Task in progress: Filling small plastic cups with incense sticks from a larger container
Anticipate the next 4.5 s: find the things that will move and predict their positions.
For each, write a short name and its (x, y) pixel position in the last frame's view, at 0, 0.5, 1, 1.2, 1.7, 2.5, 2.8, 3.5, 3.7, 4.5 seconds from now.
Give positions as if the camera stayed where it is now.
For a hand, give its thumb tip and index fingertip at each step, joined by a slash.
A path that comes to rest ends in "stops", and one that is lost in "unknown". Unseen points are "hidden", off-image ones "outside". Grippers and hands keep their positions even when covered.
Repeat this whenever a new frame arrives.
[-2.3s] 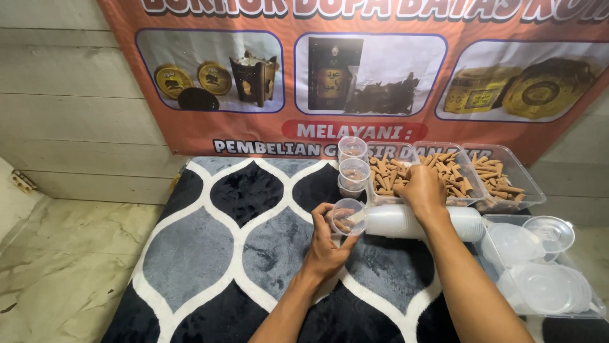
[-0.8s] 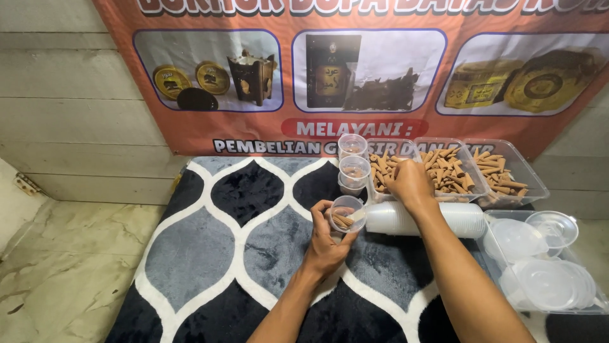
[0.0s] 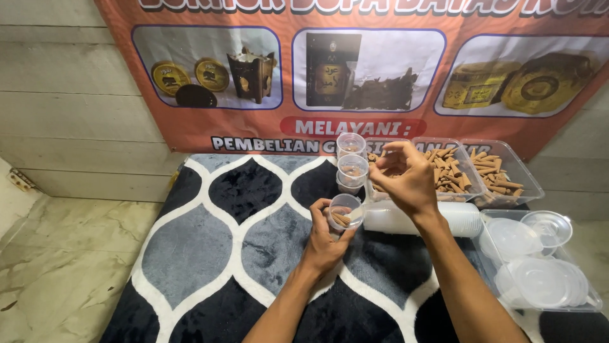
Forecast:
brown incense cone: (373, 158) (340, 211) hidden hidden hidden hidden hidden hidden hidden hidden
right hand: (370, 167)/(384, 149) (339, 218)/(336, 197) (387, 174)/(392, 171) (387, 174)/(389, 173) (353, 206)/(351, 195) (382, 174)/(384, 168) (379, 181)/(381, 174) (384, 183)/(387, 176) (383, 162)/(389, 156) (422, 201)/(422, 191)

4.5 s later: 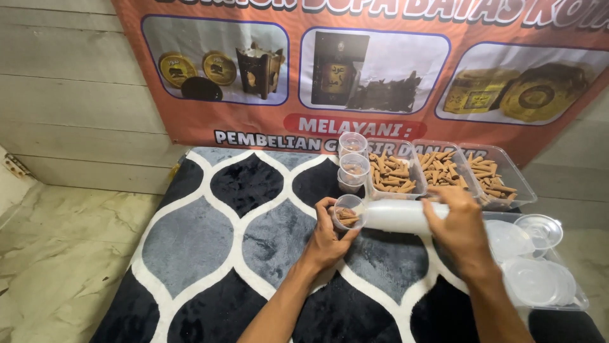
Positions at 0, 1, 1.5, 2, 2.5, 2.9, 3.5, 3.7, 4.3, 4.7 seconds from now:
small clear plastic cup: (348, 213) (348, 214) (346, 217) (349, 220) (346, 218) (347, 216) (345, 217) (348, 216) (340, 228) (340, 228)
small clear round lid: hidden (539, 228) (421, 193) (355, 219) (347, 215) (348, 213) (346, 214) (348, 212) (340, 225) (340, 224)
left hand: (359, 230)/(339, 204) (360, 232)/(340, 205) (352, 238)/(335, 206) (334, 220)/(351, 204) (334, 219)/(343, 198) (340, 223)/(342, 201) (334, 211)/(342, 203) (335, 212)/(343, 200) (346, 208)/(344, 205) (343, 207)/(344, 206)
right hand: (424, 201)/(424, 191) (529, 223)/(537, 217) (405, 187)/(413, 179) (366, 212)/(367, 203) (359, 219)/(362, 222) (359, 221)/(360, 227) (357, 219)/(360, 229) (346, 211)/(342, 215) (335, 221)/(333, 215) (348, 214)/(337, 215)

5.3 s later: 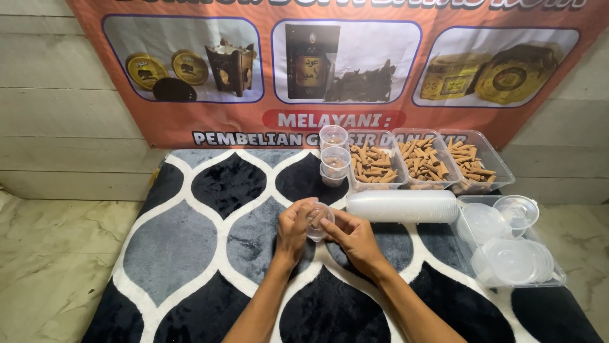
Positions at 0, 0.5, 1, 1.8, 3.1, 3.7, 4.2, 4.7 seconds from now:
small clear plastic cup: (319, 222) (317, 223) (317, 220) (316, 219) (318, 219) (318, 221) (318, 210) (301, 197)
small clear round lid: (319, 219) (316, 220) (316, 217) (316, 215) (317, 216) (317, 219) (319, 206) (301, 192)
left hand: (315, 202)/(318, 199) (319, 197)/(320, 201) (315, 194)/(318, 202) (312, 191)/(316, 196) (317, 197)/(320, 199) (325, 198)/(322, 204) (322, 240)/(308, 194) (310, 211)/(289, 191)
right hand: (316, 218)/(316, 204) (317, 227)/(324, 208) (314, 228)/(317, 210) (318, 217)/(314, 198) (307, 231)/(317, 194) (308, 239)/(321, 206) (316, 221)/(323, 208) (314, 222)/(328, 213)

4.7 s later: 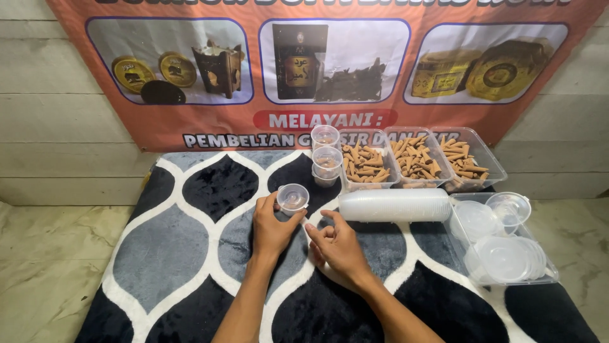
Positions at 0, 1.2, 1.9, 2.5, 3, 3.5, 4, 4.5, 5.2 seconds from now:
small clear plastic cup: (292, 201) (296, 151) stops
small clear round lid: (292, 196) (296, 146) stops
small clear plastic cup: hidden hidden hidden hidden hidden hidden hidden (344, 208) (329, 208)
left hand: (303, 214)/(281, 194) (306, 162)/(283, 154) (307, 166)/(283, 153) (312, 208)/(296, 194) (314, 223)/(311, 218) (316, 225)/(311, 219) (316, 226)/(312, 219) (331, 225)/(327, 202) (326, 223)/(325, 197)
right hand: (306, 226)/(320, 216) (301, 231)/(307, 222) (301, 230)/(307, 223) (302, 242)/(303, 239) (313, 235)/(316, 231) (313, 234)/(317, 229) (315, 231)/(319, 227) (359, 225)/(359, 196) (348, 231)/(361, 200)

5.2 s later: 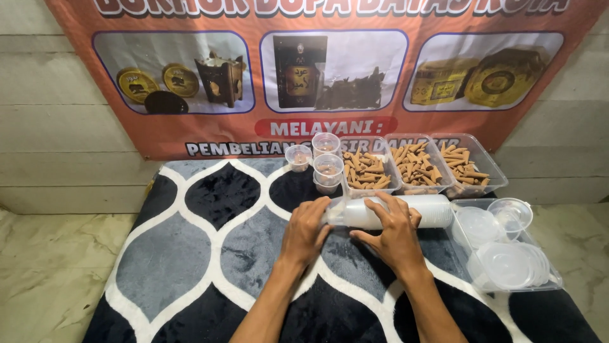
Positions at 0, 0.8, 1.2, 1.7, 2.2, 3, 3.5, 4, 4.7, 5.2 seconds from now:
small clear plastic cup: (334, 212) (318, 217) (328, 225) (325, 226) (323, 222) (324, 228) (325, 227) (323, 224) (318, 224) (324, 222)
brown incense cone: hidden hidden hidden hidden (343, 188) (321, 234) stops
left hand: (331, 227)/(330, 201) (323, 233)/(310, 205) (337, 242)/(327, 210) (341, 245)/(321, 216) (337, 239)/(317, 211) (338, 243)/(319, 215) (337, 243)/(319, 215) (339, 240)/(317, 212) stops
right hand: (353, 235)/(366, 204) (345, 220)/(372, 193) (372, 193)/(377, 176) (348, 178)/(359, 194) (344, 197)/(343, 197) (345, 187)/(346, 185) (372, 181)/(375, 172) (356, 166)/(373, 153) (314, 231)/(312, 221) (356, 182)/(357, 182)

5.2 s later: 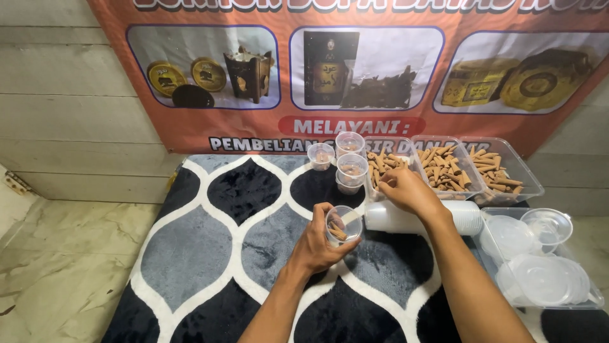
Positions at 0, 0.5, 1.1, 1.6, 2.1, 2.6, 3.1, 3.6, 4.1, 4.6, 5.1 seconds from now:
brown incense cone: hidden (388, 179) (339, 211) (334, 219) hidden hidden hidden hidden hidden hidden hidden
right hand: (377, 186)/(377, 186) (383, 193)/(386, 177) (345, 214)/(345, 197) (345, 198)/(349, 193) (372, 189)/(370, 184) (371, 184)/(376, 176) (343, 218)/(348, 207) (348, 200)/(352, 197) (381, 189)/(386, 186) (379, 180)/(390, 169) (336, 232)/(338, 215)

